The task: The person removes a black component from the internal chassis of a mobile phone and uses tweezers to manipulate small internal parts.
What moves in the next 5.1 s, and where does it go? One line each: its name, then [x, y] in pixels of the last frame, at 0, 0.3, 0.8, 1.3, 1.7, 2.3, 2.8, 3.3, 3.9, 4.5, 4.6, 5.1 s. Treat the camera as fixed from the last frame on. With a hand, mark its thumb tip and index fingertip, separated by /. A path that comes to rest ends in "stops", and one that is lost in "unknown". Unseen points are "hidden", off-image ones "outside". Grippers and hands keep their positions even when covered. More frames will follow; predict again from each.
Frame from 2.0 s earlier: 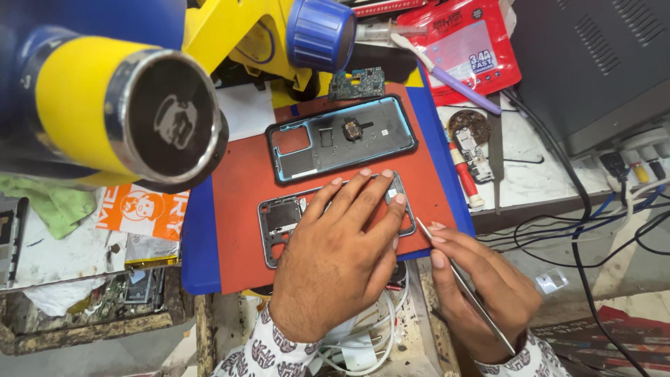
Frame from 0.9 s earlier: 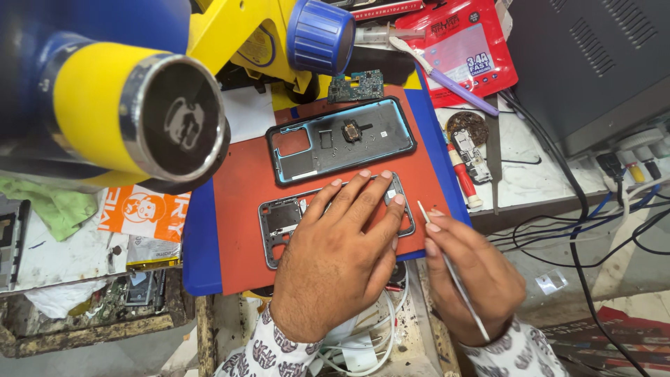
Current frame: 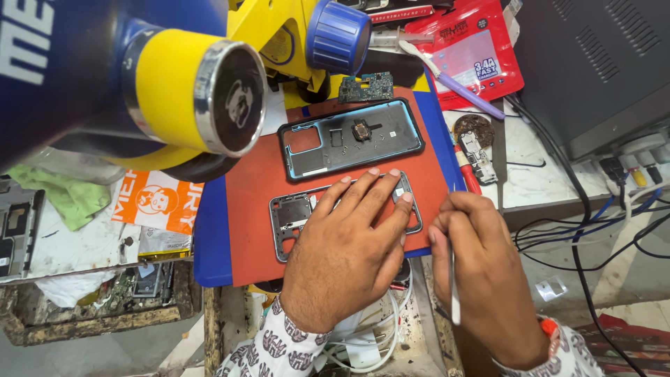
metal tweezers: [453, 281] [482, 313] [456, 266] [481, 276] [482, 286] [471, 284] [481, 275] [475, 283] [437, 236] [487, 265] [487, 265] [472, 264]
left hand: [399, 243]/[404, 200] [399, 242]/[404, 198] [379, 235]/[388, 203] [401, 251]/[406, 209] [407, 248]/[411, 204] stops
right hand: [431, 231]/[438, 219] [445, 264]/[451, 267] [438, 255]/[435, 234] [449, 262]/[446, 242] [452, 269]/[455, 251] [445, 268]/[449, 249] [451, 251]/[454, 234] [447, 264]/[450, 243] [444, 255]/[448, 243] [456, 253]/[453, 237] [457, 252]/[452, 237] [470, 271]/[451, 257]

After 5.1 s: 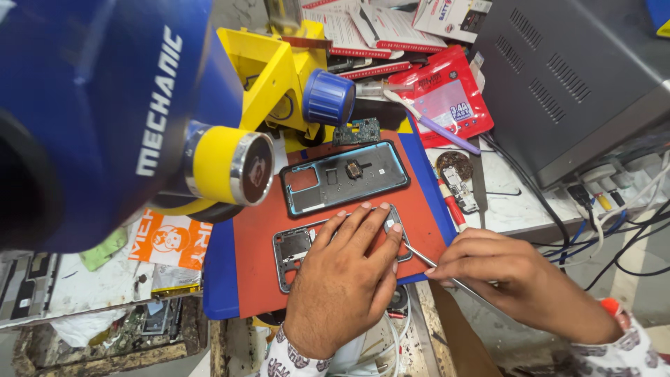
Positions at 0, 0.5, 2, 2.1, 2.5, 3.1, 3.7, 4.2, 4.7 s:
metal tweezers: [455, 281] [432, 246] hidden hidden [436, 246] [429, 266] [413, 241] stops
right hand: [454, 288]/[436, 276] [456, 266]/[426, 240] [435, 248]/[427, 238] [428, 251]/[419, 240] [456, 268]/[450, 246] [461, 283]/[444, 259] [434, 267]/[416, 233] [435, 267]/[409, 231] [437, 261]/[416, 236]

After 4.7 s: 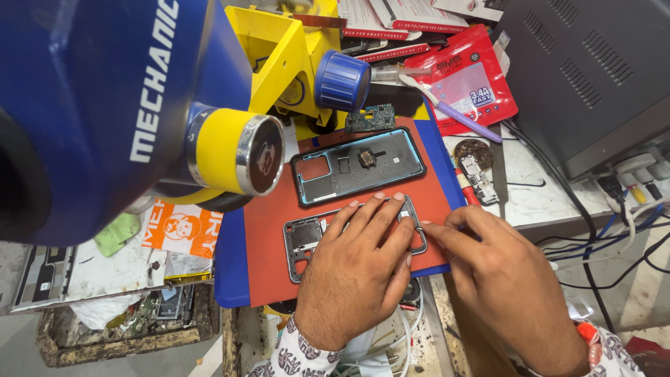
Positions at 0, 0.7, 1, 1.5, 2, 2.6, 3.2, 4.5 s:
metal tweezers: [421, 229] hidden hidden hidden [546, 244] [537, 248] [422, 231] [439, 229]
right hand: [450, 252]/[428, 226] [446, 261]/[422, 221] [449, 248]/[426, 217] [448, 244]/[426, 219] [449, 249]/[428, 224] [455, 268]/[420, 223] [434, 248]/[431, 230] [435, 232]/[440, 224]

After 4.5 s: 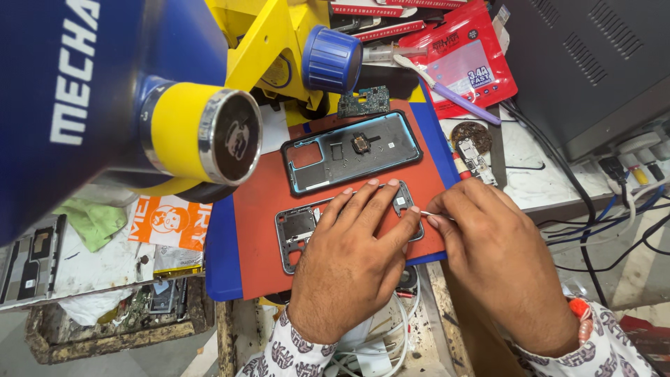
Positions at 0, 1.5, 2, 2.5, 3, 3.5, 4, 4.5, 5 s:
metal tweezers: [438, 217] [425, 215] [415, 217] [440, 218] hidden hidden hidden hidden hidden
left hand: [404, 250]/[412, 209] [401, 244]/[390, 188] [401, 245]/[387, 183] [400, 244]/[390, 201] [402, 244]/[392, 203] [450, 299]/[449, 267] [441, 324]/[449, 319] [439, 318]/[444, 310] [429, 309]/[432, 299]
right hand: [434, 219]/[439, 212] [419, 219]/[428, 213] [421, 225]/[427, 206] [432, 221]/[443, 211] [459, 324]/[471, 319] [471, 307]/[472, 262] [501, 269]/[492, 247] [501, 284]/[472, 254] [498, 306]/[477, 273]

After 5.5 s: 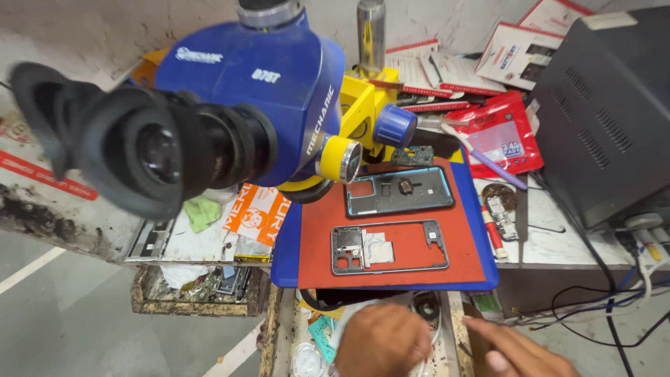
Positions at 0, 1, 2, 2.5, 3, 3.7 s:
grey phone chassis frame: [388, 247] [412, 280] [406, 246] [399, 247] [399, 246] [388, 252]
left hand: [424, 331]/[411, 334] [389, 340]/[397, 313] [380, 248]/[393, 227] [440, 274]/[417, 237] [431, 271]/[408, 235] [430, 278]/[410, 227]
right hand: [494, 352]/[477, 322] [450, 344]/[449, 333] unknown

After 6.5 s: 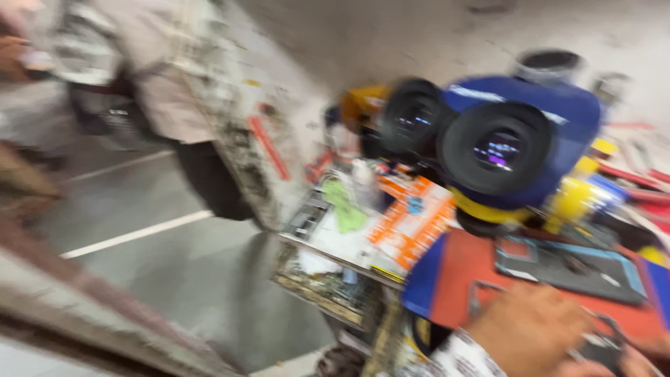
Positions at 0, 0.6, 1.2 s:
left hand: [583, 358]/[578, 326] outside/[591, 323] outside/[575, 337]
right hand: [614, 352]/[616, 341] [627, 356]/[631, 349] [614, 353]/[626, 334]

